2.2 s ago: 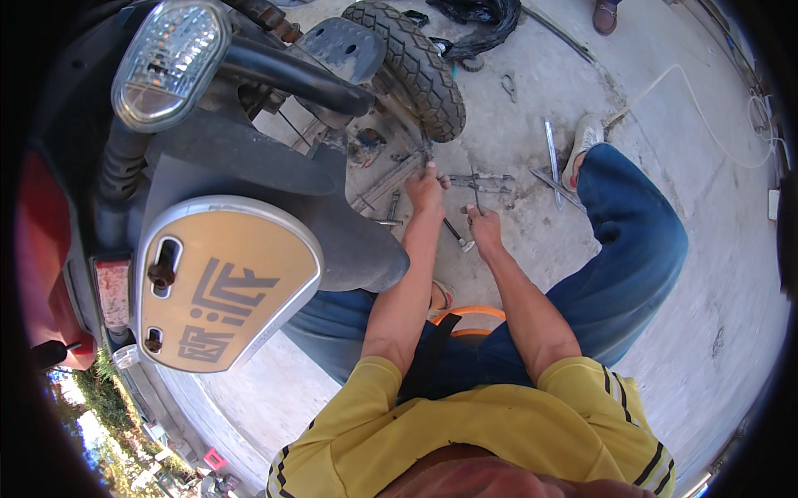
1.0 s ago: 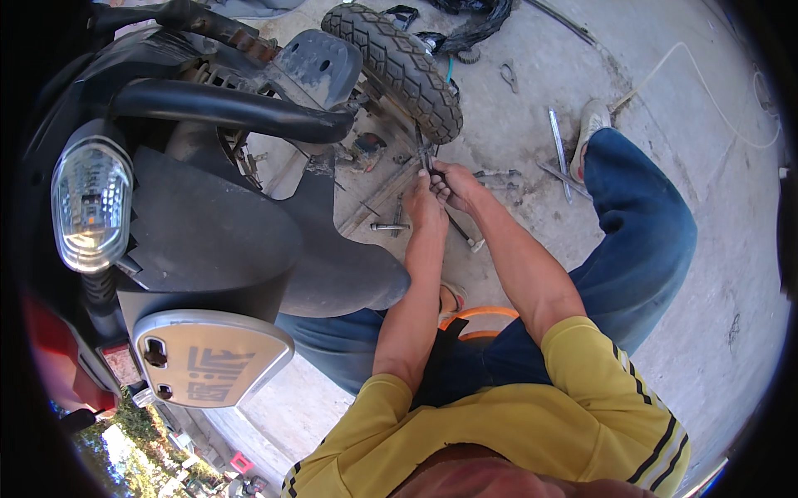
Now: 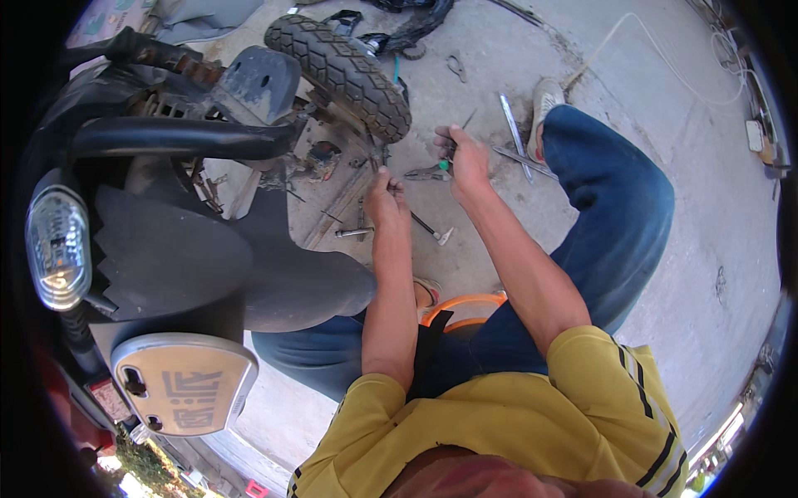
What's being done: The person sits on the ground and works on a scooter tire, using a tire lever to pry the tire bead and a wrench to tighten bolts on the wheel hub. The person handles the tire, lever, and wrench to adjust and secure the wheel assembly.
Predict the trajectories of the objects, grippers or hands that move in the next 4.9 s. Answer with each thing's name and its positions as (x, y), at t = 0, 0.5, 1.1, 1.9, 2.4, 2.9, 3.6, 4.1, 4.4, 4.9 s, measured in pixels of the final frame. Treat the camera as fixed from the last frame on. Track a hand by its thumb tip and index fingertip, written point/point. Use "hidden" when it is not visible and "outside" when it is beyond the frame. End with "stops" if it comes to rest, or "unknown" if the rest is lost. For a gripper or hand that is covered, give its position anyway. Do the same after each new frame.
green-handled screwdriver: (454, 144) (459, 78) outside outside outside outside outside outside outside (451, 87)
metal pliers: (377, 157) (388, 160) (384, 170) (381, 177) (373, 177) (373, 176) (370, 173) (377, 167) (385, 185) (460, 99)
left hand: (382, 169)/(382, 169) (380, 171)/(391, 171) (371, 186)/(386, 181) (378, 188)/(386, 184) (367, 185)/(374, 186) (373, 181)/(370, 181) (369, 187)/(386, 182) (376, 180)/(387, 182) (387, 195)/(404, 191) (484, 107)/(484, 118)
right hand: (451, 127)/(436, 132) outside outside outside outside outside outside outside outside (459, 90)/(462, 99)

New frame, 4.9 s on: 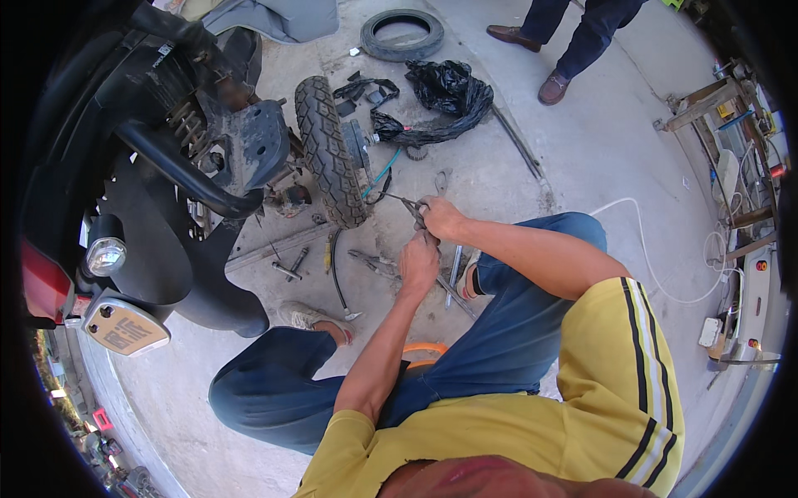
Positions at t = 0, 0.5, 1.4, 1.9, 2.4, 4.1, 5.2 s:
scooter wheel with treaded tire and hub motor: (332, 152) (332, 152) (334, 146) (334, 151) (330, 149) (320, 129) (316, 129)
green-handled screwdriver: (414, 204) (472, 168) (458, 149) stops
metal pliers: (416, 217) (390, 266) hidden hidden hidden hidden hidden
cordless impact wrench: (289, 199) (289, 199) hidden hidden hidden (281, 207) (279, 238)
left hand: (431, 233)/(428, 241) (401, 269)/(391, 265) (344, 182)/(288, 179) (347, 175)/(287, 167) (354, 190)/(305, 177) (253, 217)/(245, 200) (265, 213)/(256, 222)
right hand: (419, 209)/(420, 216) (469, 172)/(472, 178) (372, 189)/(366, 199) (361, 204)/(333, 206) (384, 182)/(372, 192) (315, 181)/(351, 133) (311, 180)/(348, 133)

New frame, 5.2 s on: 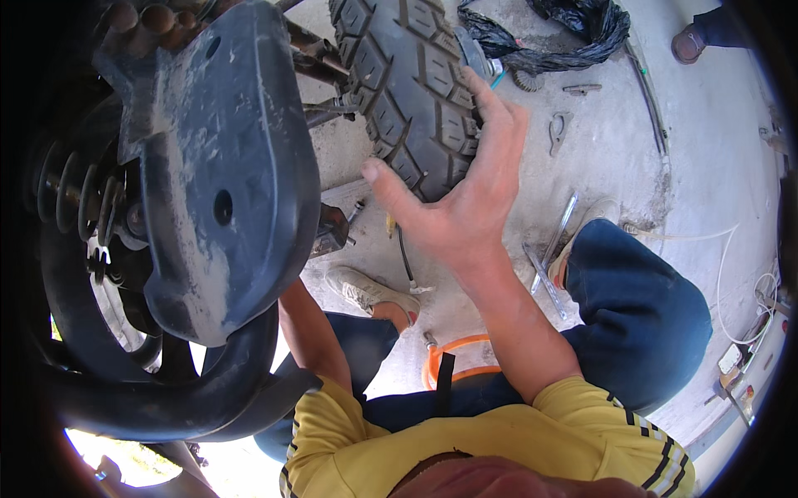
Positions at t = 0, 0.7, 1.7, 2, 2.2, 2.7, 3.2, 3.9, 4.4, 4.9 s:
scooter wheel with treaded tire and hub motor: (409, 87) (406, 93) (397, 90) (407, 90) (427, 77) (428, 76) (434, 80) (434, 84) (437, 113) (397, 93)
cordless impact wrench: (322, 219) (320, 210) (320, 203) (321, 198) (317, 190) (311, 187) (302, 190) (306, 187) (288, 249) (288, 249)
left hand: (297, 168)/(285, 181) (293, 161)/(283, 171) (286, 161)/(277, 170) (289, 162)/(280, 168) (290, 158)/(278, 162) (284, 156)/(275, 158) (279, 161)/(268, 163) (298, 173)/(286, 173) (395, 168)/(424, 151) (410, 166)/(432, 148)
right hand: (379, 168)/(472, 75) (380, 152)/(463, 51) (387, 167)/(464, 56) (393, 159)/(468, 53) (403, 142)/(481, 45) (406, 134)/(478, 43) (401, 126)/(497, 38) (401, 114)/(486, 45) (392, 40)/(435, 44) (328, 68)/(381, 51)

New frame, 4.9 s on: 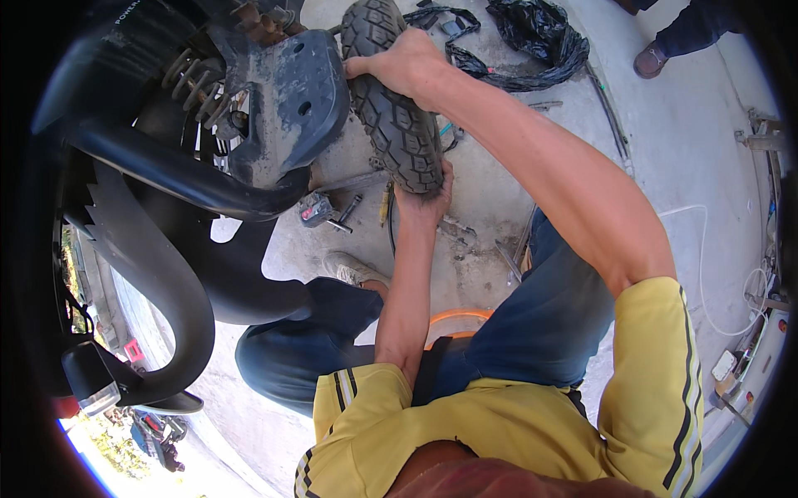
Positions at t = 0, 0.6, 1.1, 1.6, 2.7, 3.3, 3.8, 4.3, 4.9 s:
scooter wheel with treaded tire and hub motor: (395, 100) (423, 113) (403, 118) (422, 124) (374, 160) (401, 136) (378, 136) (374, 134) (363, 147)
left hand: (403, 160)/(420, 147) (400, 162)/(424, 144) (391, 167)/(412, 149) (394, 162)/(419, 149) (318, 207)/(333, 203) (394, 205)/(346, 184) (394, 180)/(337, 168) (404, 194)/(350, 190) (377, 191)/(323, 187)
right hand: (353, 73)/(387, 68) (379, 34)/(388, 47) (363, 36)/(379, 52) (387, 58)/(405, 67) (411, 74)/(409, 95) (423, 50)/(418, 69) (383, 75)/(387, 87) (370, 64)/(374, 81) (347, 112)/(357, 112)

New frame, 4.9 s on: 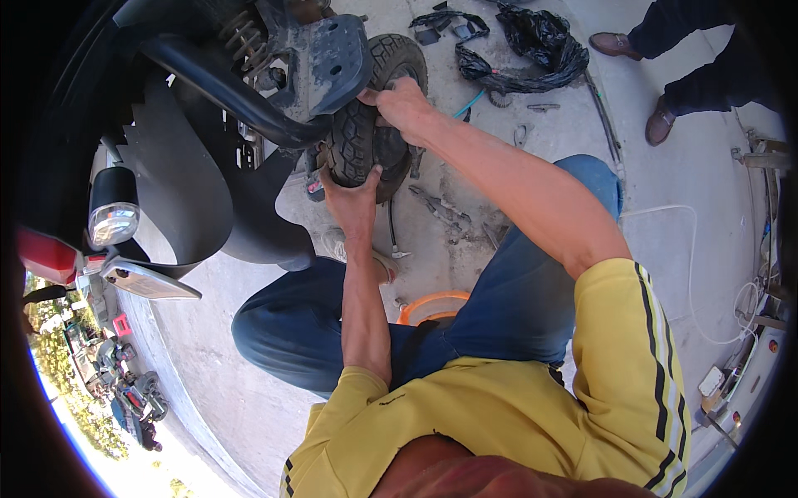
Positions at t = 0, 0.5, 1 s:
left hand: (381, 166)/(331, 159) (394, 165)/(341, 155) (403, 169)/(351, 159)
right hand: (361, 92)/(369, 94) (367, 70)/(373, 89) (370, 70)/(371, 85)

